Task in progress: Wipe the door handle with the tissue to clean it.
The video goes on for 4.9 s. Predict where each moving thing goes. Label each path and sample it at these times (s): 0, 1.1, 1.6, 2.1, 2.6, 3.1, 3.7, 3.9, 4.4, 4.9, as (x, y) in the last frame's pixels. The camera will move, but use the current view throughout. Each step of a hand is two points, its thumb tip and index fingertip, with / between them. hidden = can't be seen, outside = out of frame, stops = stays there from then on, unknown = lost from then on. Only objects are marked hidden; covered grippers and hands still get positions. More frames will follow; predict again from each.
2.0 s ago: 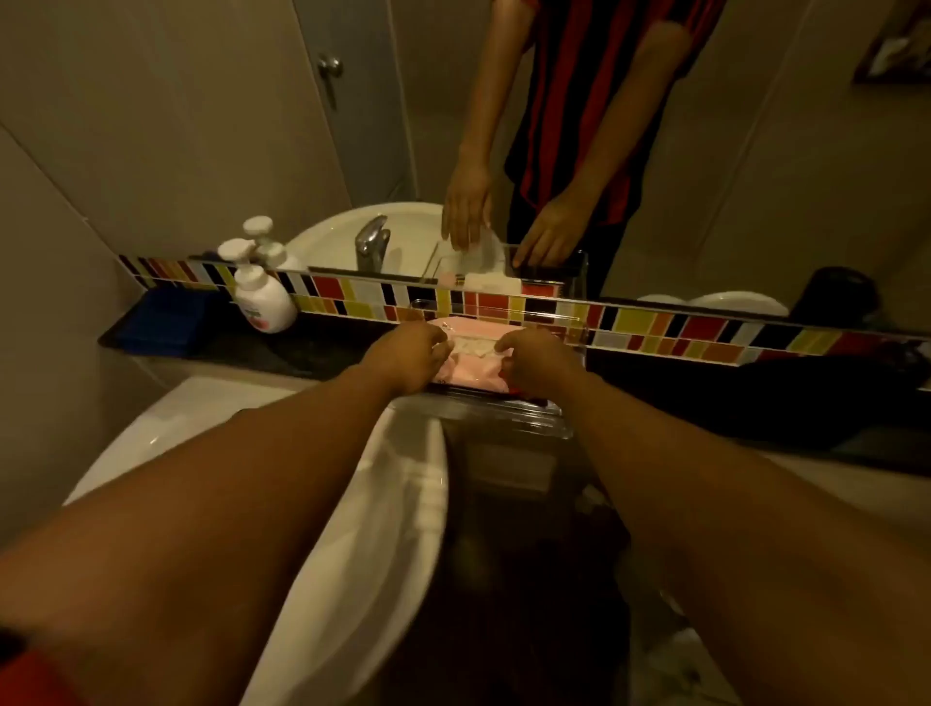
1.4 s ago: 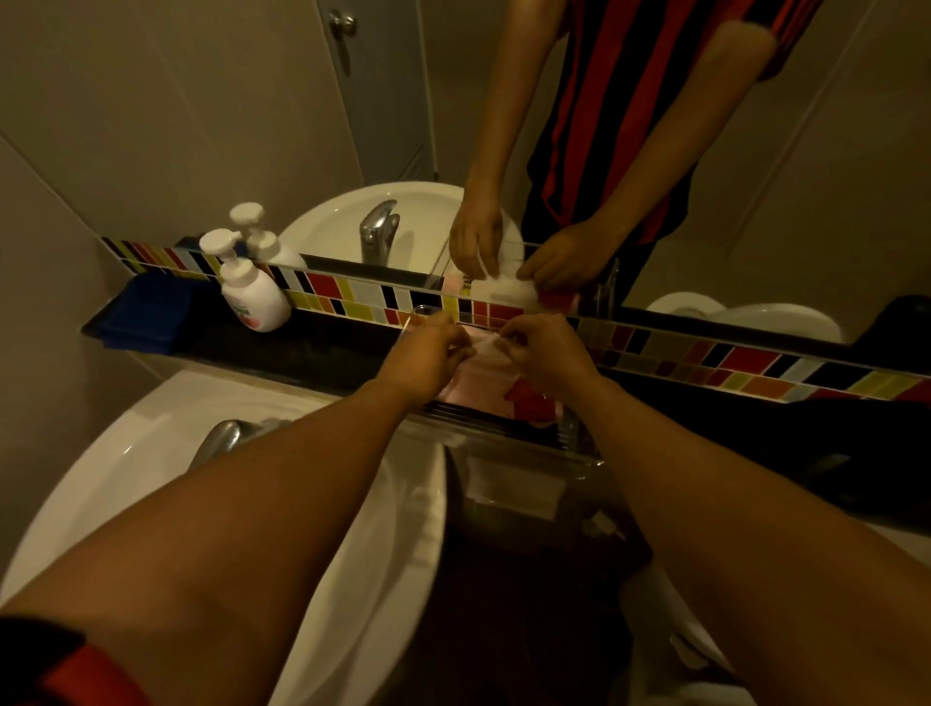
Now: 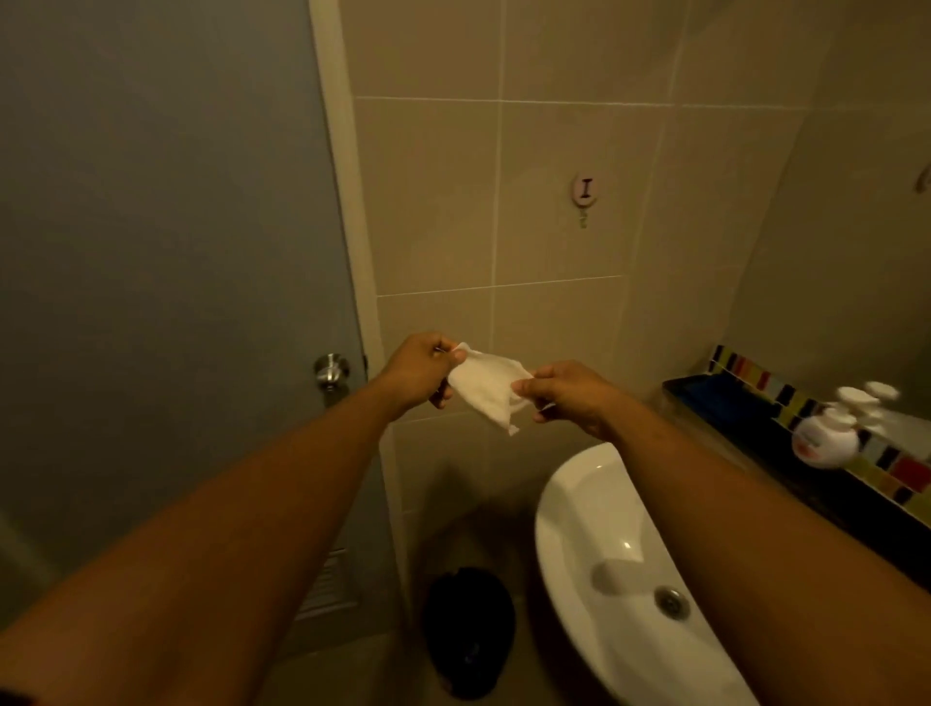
white tissue: (489, 386) (329, 409) (332, 396) (332, 365) (327, 378) (316, 374) (323, 389) (325, 373) (326, 371) (327, 366)
left hand: (463, 350)/(462, 361) (319, 391)/(316, 395) (315, 392)/(305, 402) (305, 357)/(300, 362) (317, 372)/(310, 376) (294, 313)/(290, 311) (283, 301)/(305, 272) stops
right hand: (518, 386)/(517, 394) (359, 400)/(356, 397) (355, 373)/(358, 378) (364, 360)/(370, 367) (341, 380)/(339, 370) (317, 383)/(323, 373) (344, 367)/(339, 370) (334, 362)/(336, 365) (331, 362)/(336, 362) (328, 365)/(346, 364)

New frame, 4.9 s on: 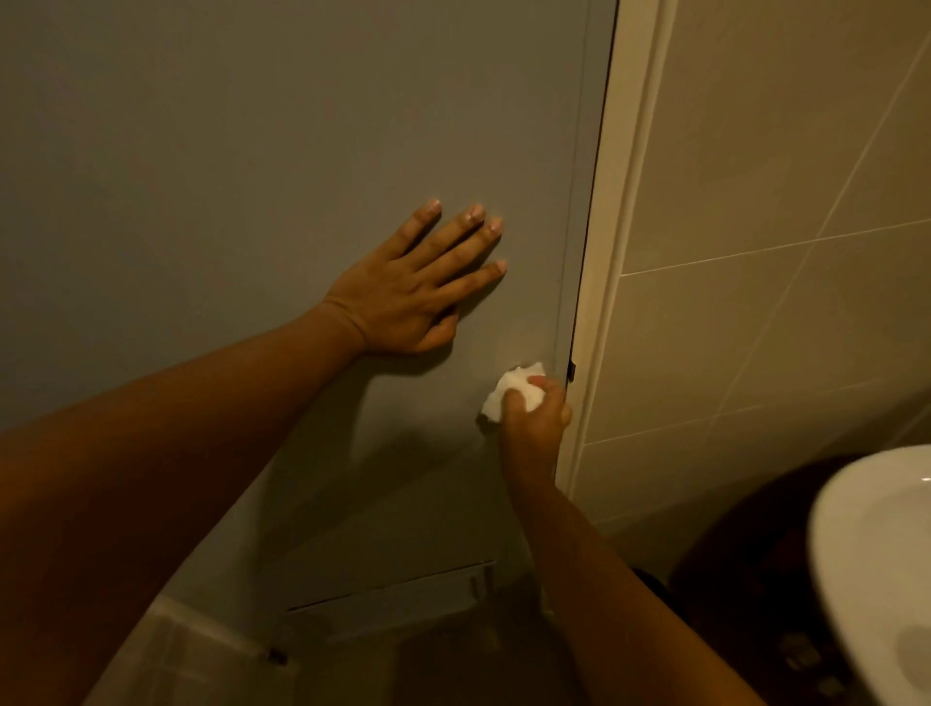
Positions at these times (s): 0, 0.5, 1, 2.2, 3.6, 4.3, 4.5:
white tissue: (515, 390) (513, 415) (514, 394) (535, 415) (527, 409) (565, 495) (567, 484)
left hand: (459, 301)/(501, 244) (457, 301)/(499, 245) (461, 301)/(501, 245) (535, 428)/(518, 385) (532, 432)/(517, 408) (546, 497)/(546, 508) (537, 480)/(537, 482)
right hand: (516, 388)/(534, 380) (536, 384)/(509, 384) (506, 411)/(507, 393) (545, 426)/(540, 397) (537, 423)/(528, 392) (589, 482)/(583, 480) (596, 477)/(589, 476)

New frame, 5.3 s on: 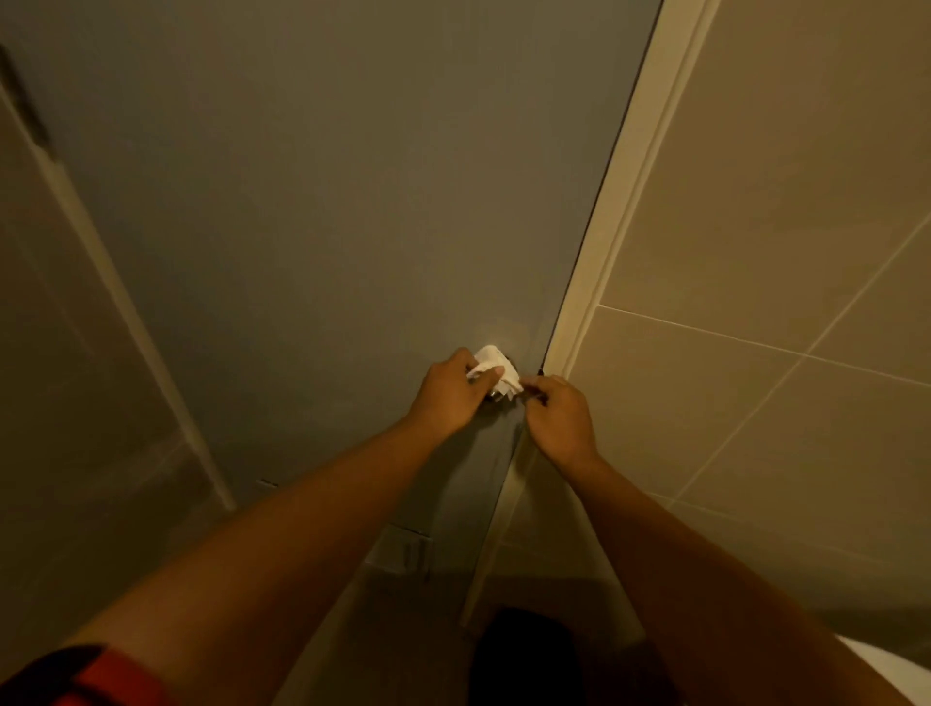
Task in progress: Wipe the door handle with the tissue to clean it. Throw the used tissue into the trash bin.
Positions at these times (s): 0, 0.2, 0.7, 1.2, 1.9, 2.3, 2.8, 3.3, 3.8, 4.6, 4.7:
white tissue: (496, 370) (499, 369) (481, 370) (489, 382) (473, 372) (468, 395) (480, 398) (543, 498) (559, 610) (530, 668) (532, 672)
left hand: (496, 366)/(477, 379) (508, 380)/(490, 373) (503, 374)/(494, 368) (511, 396)/(502, 373) (473, 390)/(473, 373) (471, 400)/(475, 388) (469, 412)/(472, 408) (507, 511)/(503, 514) (551, 586)/(548, 588) (544, 610)/(546, 621) (545, 600)/(541, 616)
right hand: (531, 398)/(520, 380) (545, 389)/(532, 377) (567, 393)/(551, 378) (558, 389)/(546, 372) (499, 395)/(501, 394) (488, 392)/(496, 376) (501, 420)/(502, 430) (544, 531)/(541, 530) (591, 624)/(587, 623) (564, 652)/(558, 651) (568, 647)/(563, 645)

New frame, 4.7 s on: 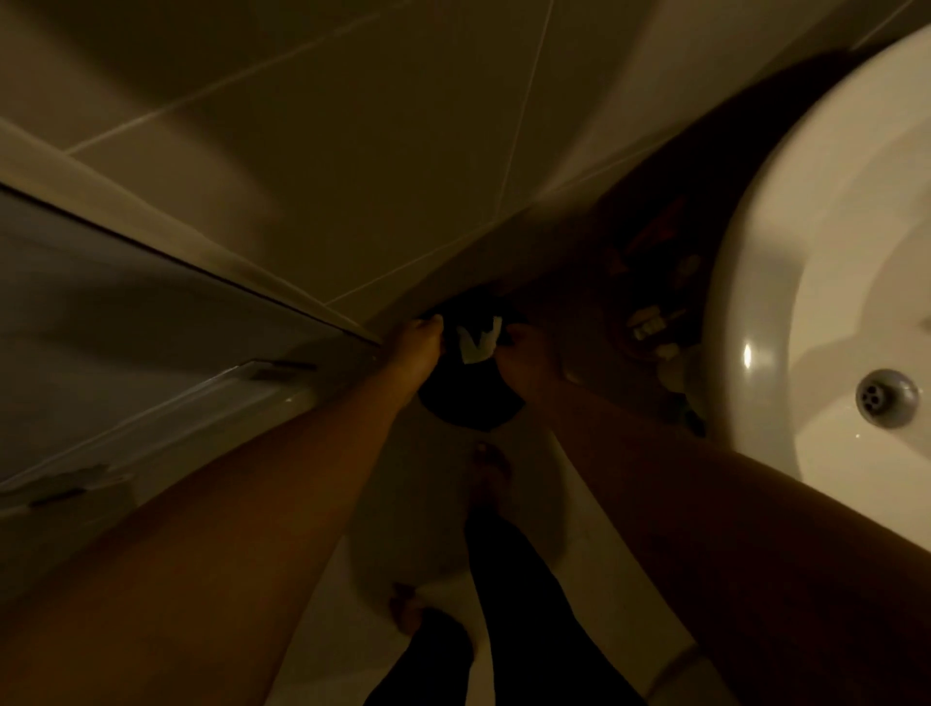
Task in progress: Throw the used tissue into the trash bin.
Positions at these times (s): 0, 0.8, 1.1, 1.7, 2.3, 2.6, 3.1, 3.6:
white tissue: (477, 342) (470, 368) (470, 368) (470, 368) hidden hidden hidden hidden
left hand: (439, 318)/(447, 339) (69, 506)/(161, 446) unknown
right hand: (497, 346)/(490, 346) (423, 532)/(455, 353) unknown

